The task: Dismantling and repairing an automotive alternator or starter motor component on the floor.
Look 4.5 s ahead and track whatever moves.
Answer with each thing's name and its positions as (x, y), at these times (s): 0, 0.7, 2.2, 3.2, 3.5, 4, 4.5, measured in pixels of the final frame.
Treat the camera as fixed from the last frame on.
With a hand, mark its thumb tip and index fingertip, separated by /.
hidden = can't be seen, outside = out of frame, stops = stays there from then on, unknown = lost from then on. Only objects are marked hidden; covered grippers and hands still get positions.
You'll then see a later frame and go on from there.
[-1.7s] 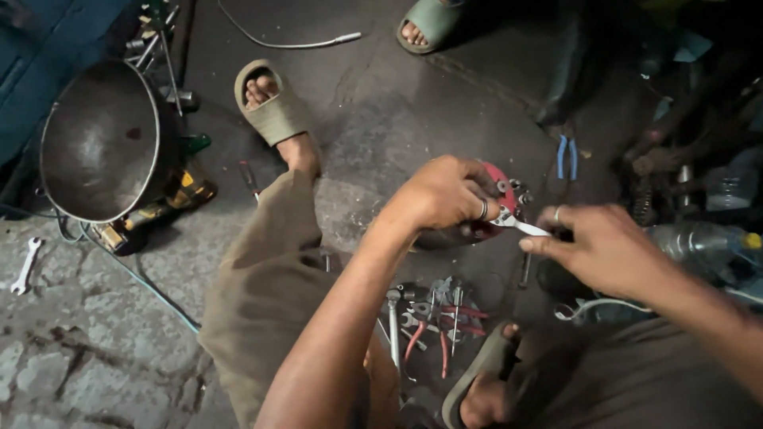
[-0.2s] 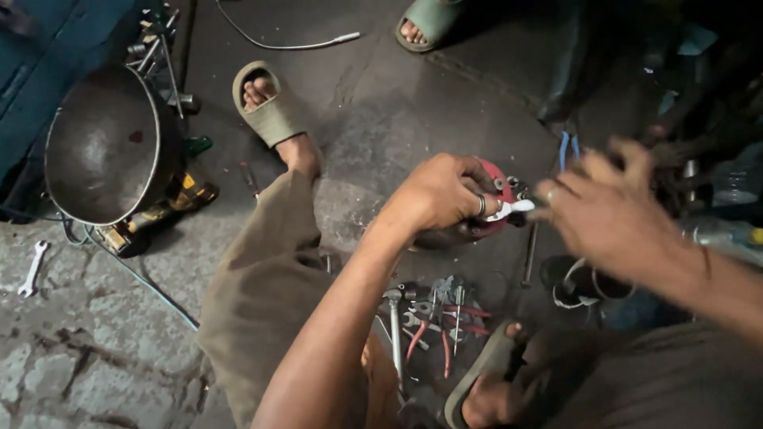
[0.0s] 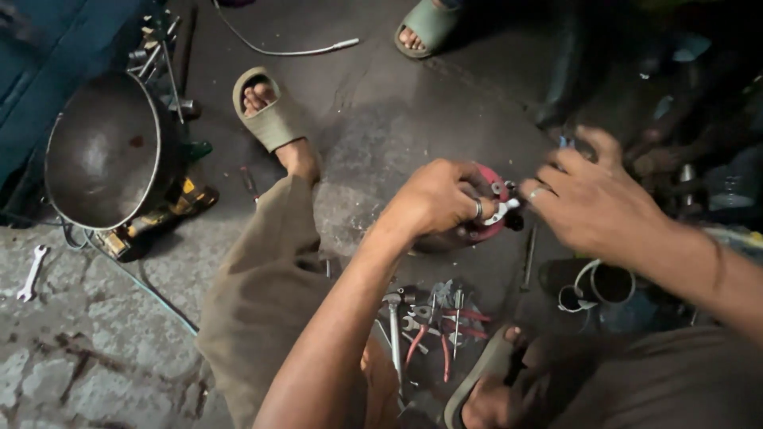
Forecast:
ratchet wrench: (536, 198) (519, 251) (540, 220) (545, 196) (536, 260) (547, 235) (542, 243)
left hand: (485, 211)/(480, 197) (491, 208)/(495, 200) (483, 256)/(477, 159) (484, 256)/(510, 202) (481, 255)/(511, 211) stops
right hand: (541, 210)/(526, 191) (500, 248)/(507, 253) (519, 222)/(534, 237) (531, 214)/(532, 205) (518, 243)/(530, 260) (531, 234)/(527, 218) (530, 238)/(550, 232)

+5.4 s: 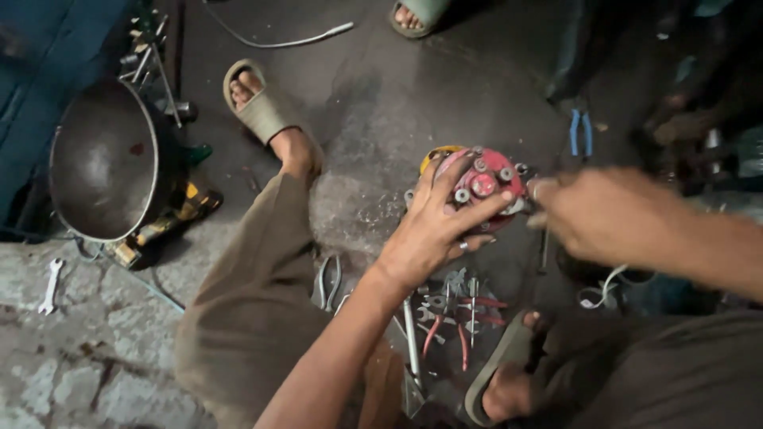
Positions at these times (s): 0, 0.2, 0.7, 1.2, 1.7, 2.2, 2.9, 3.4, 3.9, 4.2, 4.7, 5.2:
ratchet wrench: (554, 212) (529, 152) (536, 152) (540, 157) (535, 246) (536, 249) (462, 158) (550, 210) (464, 250) (450, 155) (540, 241) (541, 222)
left hand: (482, 243)/(506, 194) (484, 241)/(506, 194) (484, 243)/(506, 196) (482, 238)/(504, 191) (476, 242)/(501, 190) (479, 242)/(498, 190) (477, 241)/(457, 176) (480, 238)/(460, 164) (475, 232)/(465, 170) (480, 238)/(468, 173) (482, 237)/(466, 168) (484, 236)/(465, 166)
right hand: (537, 218)/(545, 196) (535, 170)/(508, 153) (556, 179)/(522, 152) (560, 190)/(532, 164) (518, 243)/(546, 238) (588, 309)/(523, 259) (419, 128)/(438, 100) (592, 198)/(589, 209) (455, 320)/(421, 287) (389, 131)/(415, 113) (584, 241)/(585, 263) (530, 203)/(524, 161)

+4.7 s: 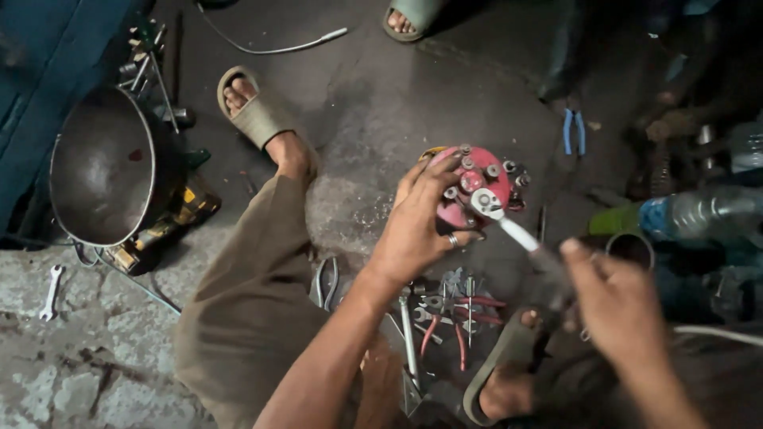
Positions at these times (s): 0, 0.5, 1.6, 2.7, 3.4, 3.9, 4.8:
ratchet wrench: (533, 247) (531, 227) (551, 211) (536, 209) (541, 213) (536, 234) (542, 207)
left hand: (475, 242)/(459, 174) (476, 240)/(458, 172) (480, 238)/(456, 159) (470, 193)/(478, 165) (481, 196)/(481, 177) (449, 185)/(449, 130) (450, 166)/(454, 150)
right hand: (576, 247)/(577, 269) (520, 209)/(515, 167) (527, 208)/(515, 166) (514, 216)/(494, 172) (521, 217)/(498, 182) (519, 228)/(495, 194) (516, 214)/(494, 170)

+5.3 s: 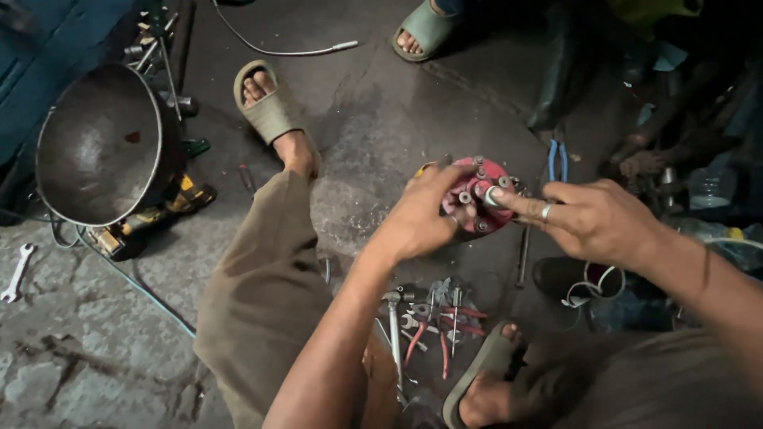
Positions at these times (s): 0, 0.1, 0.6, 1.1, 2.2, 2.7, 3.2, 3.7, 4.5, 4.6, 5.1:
ratchet wrench: (548, 210) (551, 207) (539, 191) (537, 230) (549, 208) (540, 239) (541, 241) (528, 260) (522, 199) (521, 192) (517, 158)
red-capped starter motor: (471, 199) (476, 200) (470, 197) (470, 199) (466, 200) (471, 197) (470, 196) (471, 202) (473, 185) (462, 215) (465, 195)
left hand: (467, 207)/(471, 167) (477, 229)/(482, 174) (487, 252)/(487, 174) (484, 245)/(481, 174) (485, 226)/(484, 195) (485, 222)/(487, 193) (506, 207)/(491, 198) (506, 205)/(485, 166) (456, 172)/(458, 153) (447, 174)/(452, 158) (447, 169)/(456, 149)
right hand: (532, 225)/(498, 195) (531, 227)/(496, 197) (547, 195)/(489, 204) (516, 238)/(486, 196) (535, 219)/(521, 194) (517, 238)/(529, 216) (519, 248)/(528, 216) (542, 336)/(492, 276) (391, 231)/(372, 211) (383, 170)/(379, 148) (515, 111)/(522, 114)

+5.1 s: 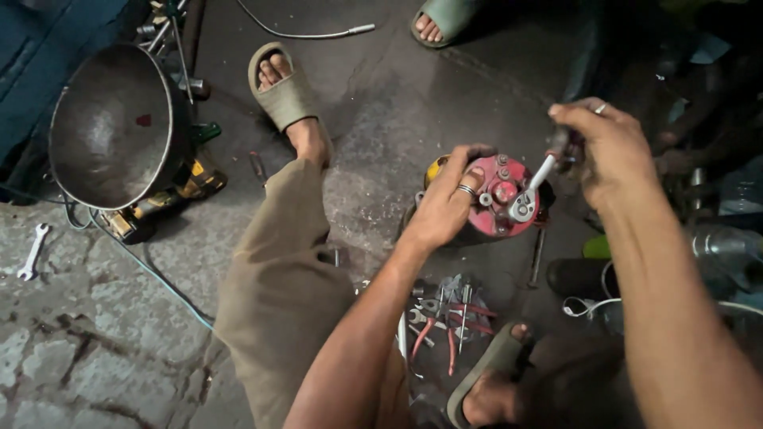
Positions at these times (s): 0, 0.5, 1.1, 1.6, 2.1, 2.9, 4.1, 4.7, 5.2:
ratchet wrench: (551, 163) (564, 177) (580, 211) (580, 227) (580, 227) (580, 230) (574, 230) (580, 162) (574, 148)
right hand: (552, 114)/(560, 117) (586, 141)/(587, 141) (613, 185)/(631, 173) (525, 228)/(540, 199) (514, 230)/(545, 204) (510, 229)/(547, 209) (525, 221)/(528, 184) (538, 177)/(526, 143) (537, 166)/(519, 138)

